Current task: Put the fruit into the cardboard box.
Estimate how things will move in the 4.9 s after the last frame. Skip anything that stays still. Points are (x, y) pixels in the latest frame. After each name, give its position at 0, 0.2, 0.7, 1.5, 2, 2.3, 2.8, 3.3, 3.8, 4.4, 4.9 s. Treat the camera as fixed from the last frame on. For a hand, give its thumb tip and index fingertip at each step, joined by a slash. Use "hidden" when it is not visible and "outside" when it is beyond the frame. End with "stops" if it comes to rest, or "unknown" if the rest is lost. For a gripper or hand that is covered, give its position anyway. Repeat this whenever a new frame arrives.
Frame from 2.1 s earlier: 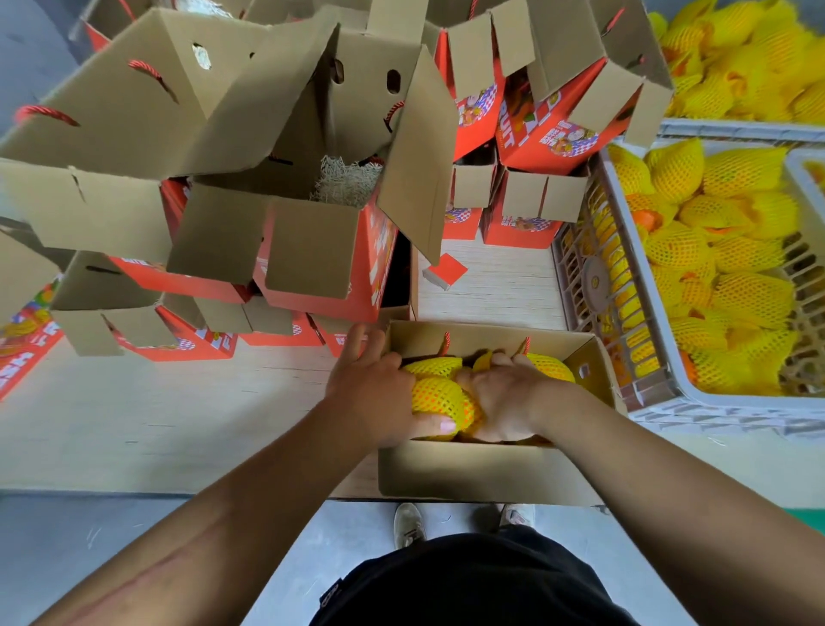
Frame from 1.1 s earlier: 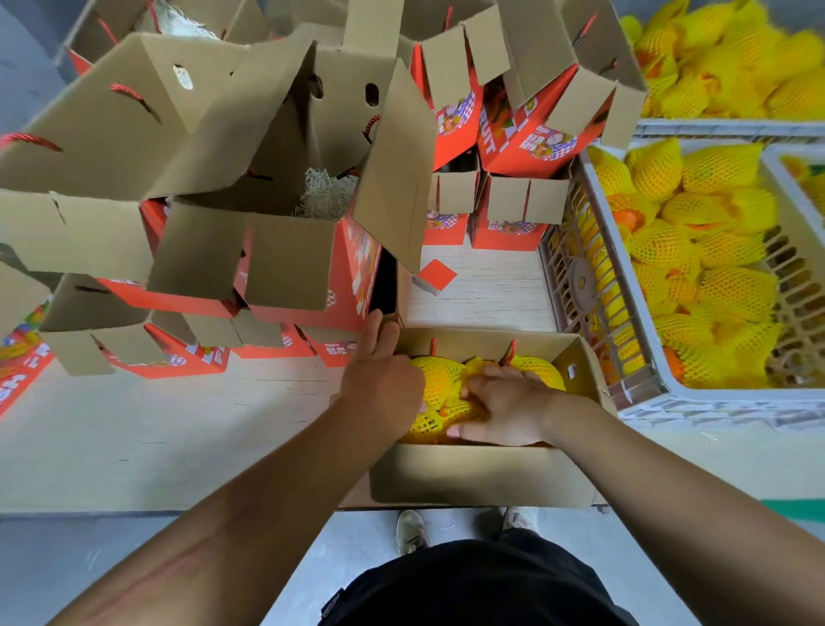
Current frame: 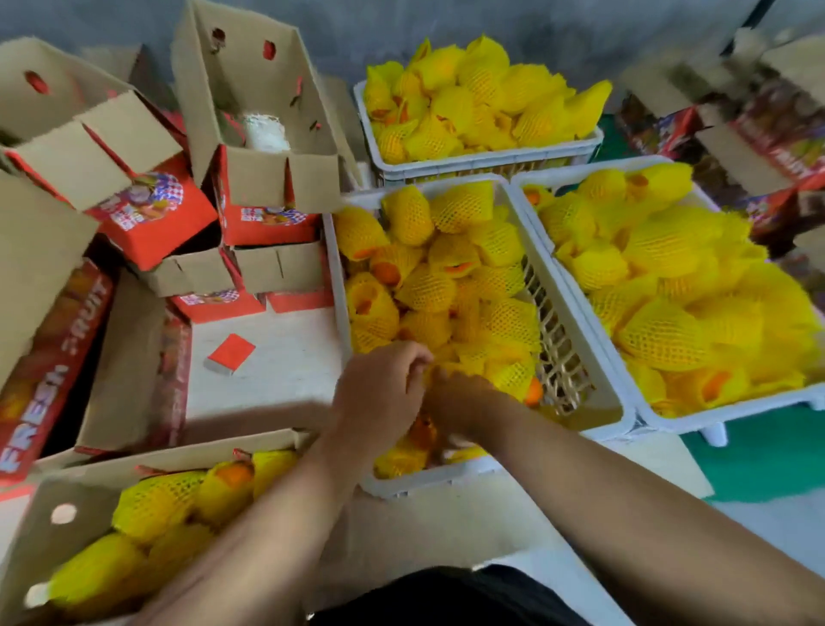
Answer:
fruit in yellow foam net: hidden (441, 397) (461, 354) (403, 367) (401, 375) (350, 382) (43, 536) (82, 514) (103, 526) stops
fruit in yellow foam net: (496, 241) (496, 241) (496, 241) (490, 239) (482, 245) (396, 319) (180, 448) (194, 480) (173, 503) (182, 503) (182, 503)
left hand: (422, 363)/(431, 354) (419, 352)/(423, 342) (426, 356)/(435, 344) (404, 342)/(399, 336) (376, 336)/(409, 338) (329, 335)/(351, 334) (44, 485)/(62, 467) (108, 509)/(89, 464) (121, 508)/(117, 498) (183, 465)/(201, 454) (411, 384)/(423, 377)
right hand: (441, 448)/(418, 404) (439, 426)/(437, 396) (455, 374)/(453, 328) (486, 263)/(492, 221) (473, 277)/(495, 228) (379, 357)/(379, 315) (129, 484)/(200, 420) (172, 510)/(189, 466) (141, 530)/(201, 485) (224, 481)/(219, 436) (450, 407)/(448, 358)

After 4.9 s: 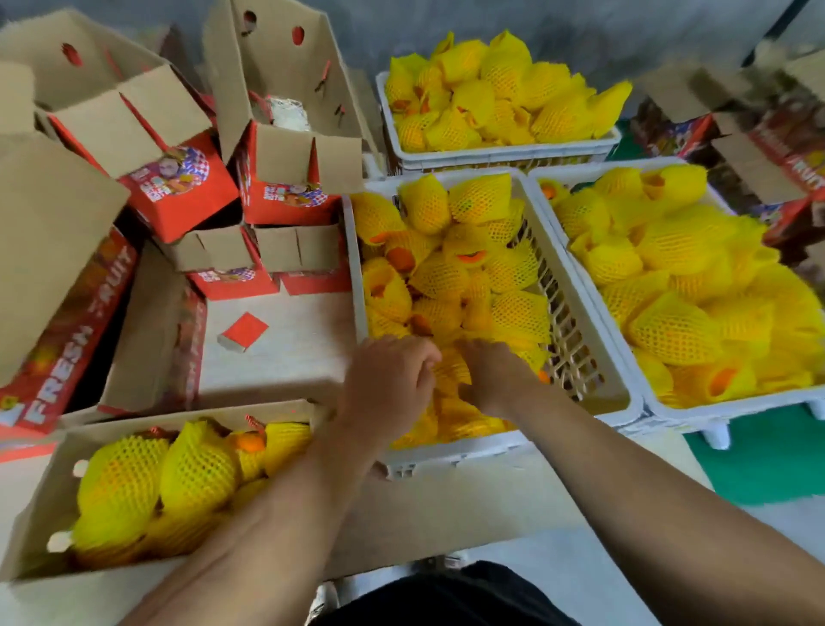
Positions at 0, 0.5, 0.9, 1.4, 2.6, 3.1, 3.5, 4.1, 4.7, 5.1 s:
fruit in yellow foam net: (122, 484) (122, 484) (122, 484) (133, 483) (162, 466) (177, 466) (194, 467) (216, 468) (230, 461) outside
fruit in yellow foam net: (454, 364) (446, 335) (324, 375) (233, 458) (213, 459) (222, 455) (224, 454) (226, 453) (225, 452) (204, 475)
left hand: (425, 363)/(437, 357) (428, 347)/(430, 333) (285, 345)/(303, 335) (116, 471)/(120, 462) (99, 475)/(104, 457) (94, 475)/(102, 430) (131, 492)/(136, 426) (152, 455)/(162, 448) (156, 458)/(177, 447) (59, 454)/(83, 426)
right hand: (460, 390)/(460, 344) (430, 362)/(452, 318) (301, 394)/(309, 343) (218, 480)/(255, 422) (181, 495)/(183, 473) (184, 502)/(194, 474) (186, 501)/(198, 476) (189, 501)/(199, 475) (187, 501)/(197, 476) (203, 487)/(208, 456)

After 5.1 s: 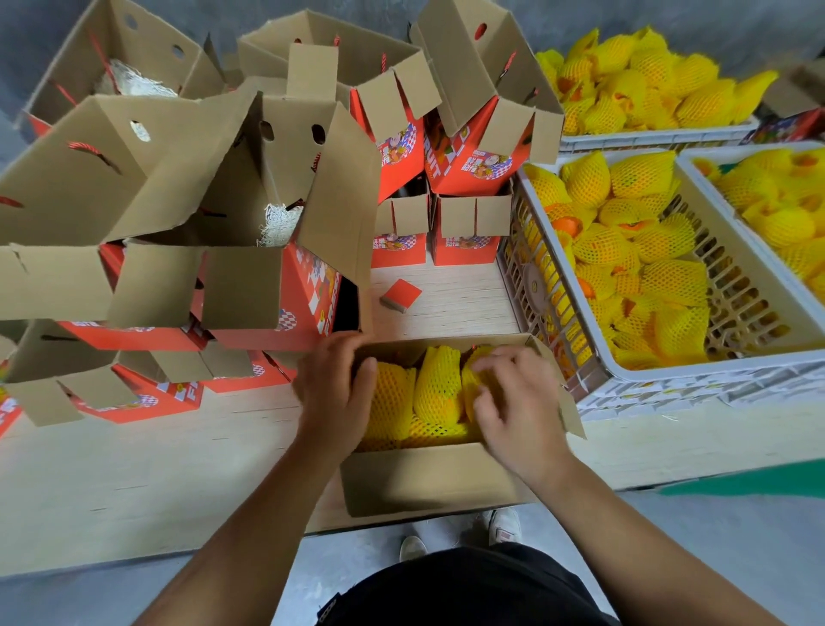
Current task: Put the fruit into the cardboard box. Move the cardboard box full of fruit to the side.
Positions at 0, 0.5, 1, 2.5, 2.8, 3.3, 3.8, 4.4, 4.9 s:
red cardboard fruit box: (438, 419) (444, 421) (366, 488) outside outside outside outside outside outside
fruit in yellow foam net: (481, 381) outside stops
left hand: (368, 358)/(369, 341) (349, 402)/(342, 377) (237, 526)/(248, 483) outside outside outside outside outside outside
right hand: (485, 389)/(478, 368) (539, 391)/(515, 364) (469, 436)/(437, 392) outside outside outside outside (4, 359)/(37, 325) outside

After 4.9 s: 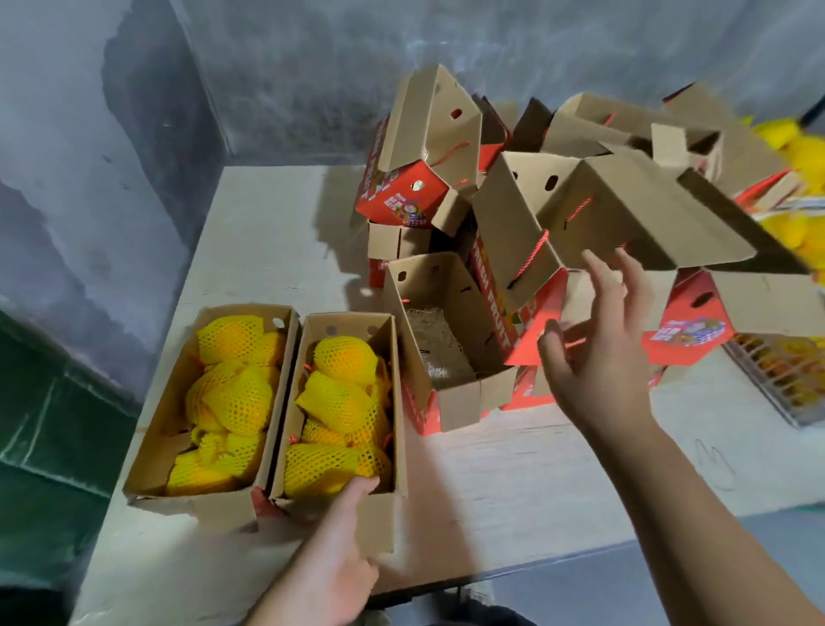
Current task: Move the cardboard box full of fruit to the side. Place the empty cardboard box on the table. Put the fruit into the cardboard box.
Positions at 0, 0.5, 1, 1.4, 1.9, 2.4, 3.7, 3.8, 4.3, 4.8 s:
red cardboard fruit box: (342, 419) (336, 414) (323, 419) stops
red cardboard fruit box: (574, 252) (547, 266) (603, 355) (773, 467) (792, 422) (795, 418) outside stops
left hand: (382, 481)/(395, 499) (370, 471)/(368, 486) (486, 428)/(447, 423) (690, 525)/(653, 476) (756, 455)/(683, 403) (741, 421)/(719, 419) outside outside outside outside
right hand: (544, 330)/(574, 263) (555, 318)/(594, 315) (768, 447)/(787, 426) outside outside (824, 390)/(811, 345) outside/(800, 355) outside/(806, 355) outside outside

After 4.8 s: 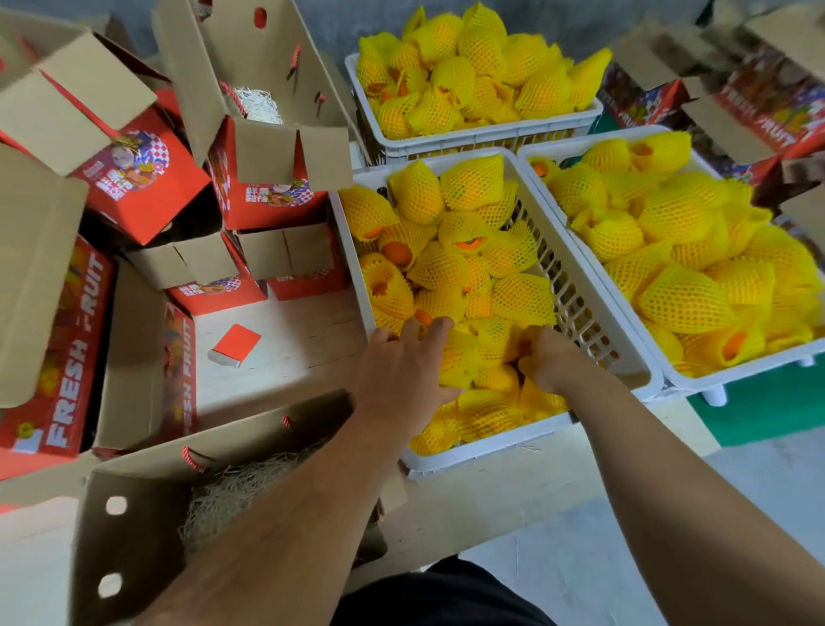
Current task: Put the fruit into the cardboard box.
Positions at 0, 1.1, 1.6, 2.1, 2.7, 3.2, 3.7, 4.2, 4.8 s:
fruit in yellow foam net: (454, 358) (216, 466) (209, 499) (204, 499) stops
orange fruit: (528, 351) (506, 363) (504, 365) (502, 365) (541, 359) (540, 365) (523, 330) (479, 384) (470, 385)
yellow foam net sleeve: hidden hidden hidden (496, 336) (496, 336) (483, 335) (463, 319) stops
left hand: (472, 390)/(445, 322) (243, 491)/(231, 441) (231, 521)/(199, 479) (192, 494)/(201, 476) (486, 346)/(478, 306) (484, 363)/(476, 310) (456, 335)/(442, 302) (467, 340)/(449, 323) (460, 332)/(461, 315)
right hand: (523, 361)/(515, 355) (503, 380)/(494, 368) (500, 384)/(495, 370) (493, 380)/(491, 376) (520, 291)/(508, 281) (533, 387)/(536, 335) (504, 349)/(525, 326) (481, 410)/(464, 360) (457, 410)/(458, 356)

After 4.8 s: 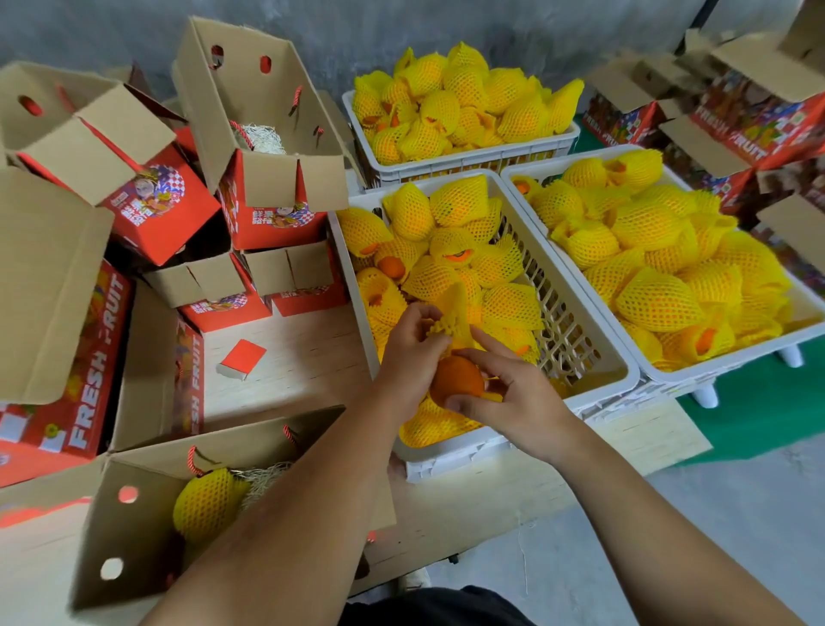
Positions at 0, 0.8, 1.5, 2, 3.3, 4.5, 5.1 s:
orange fruit: (456, 381) (480, 345) (285, 386) (229, 506) hidden (294, 445) (294, 445)
yellow foam net sleeve: (454, 323) (467, 340) (300, 377) (247, 499) hidden (294, 445) (294, 445)
fruit in yellow foam net: hidden hidden hidden hidden (465, 343) (447, 299) (428, 288)
left hand: (448, 335)/(448, 319) (465, 344)/(461, 349) (287, 414)/(263, 396) (203, 529)/(223, 531) (431, 346)/(433, 346) (441, 321)/(430, 308) (455, 305)/(401, 263)
right hand: (445, 404)/(445, 355) (458, 328)/(481, 317) (304, 382)/(323, 342) (217, 510)/(229, 498) (468, 343)/(471, 318) (445, 293)/(430, 301) (446, 226)/(481, 231)

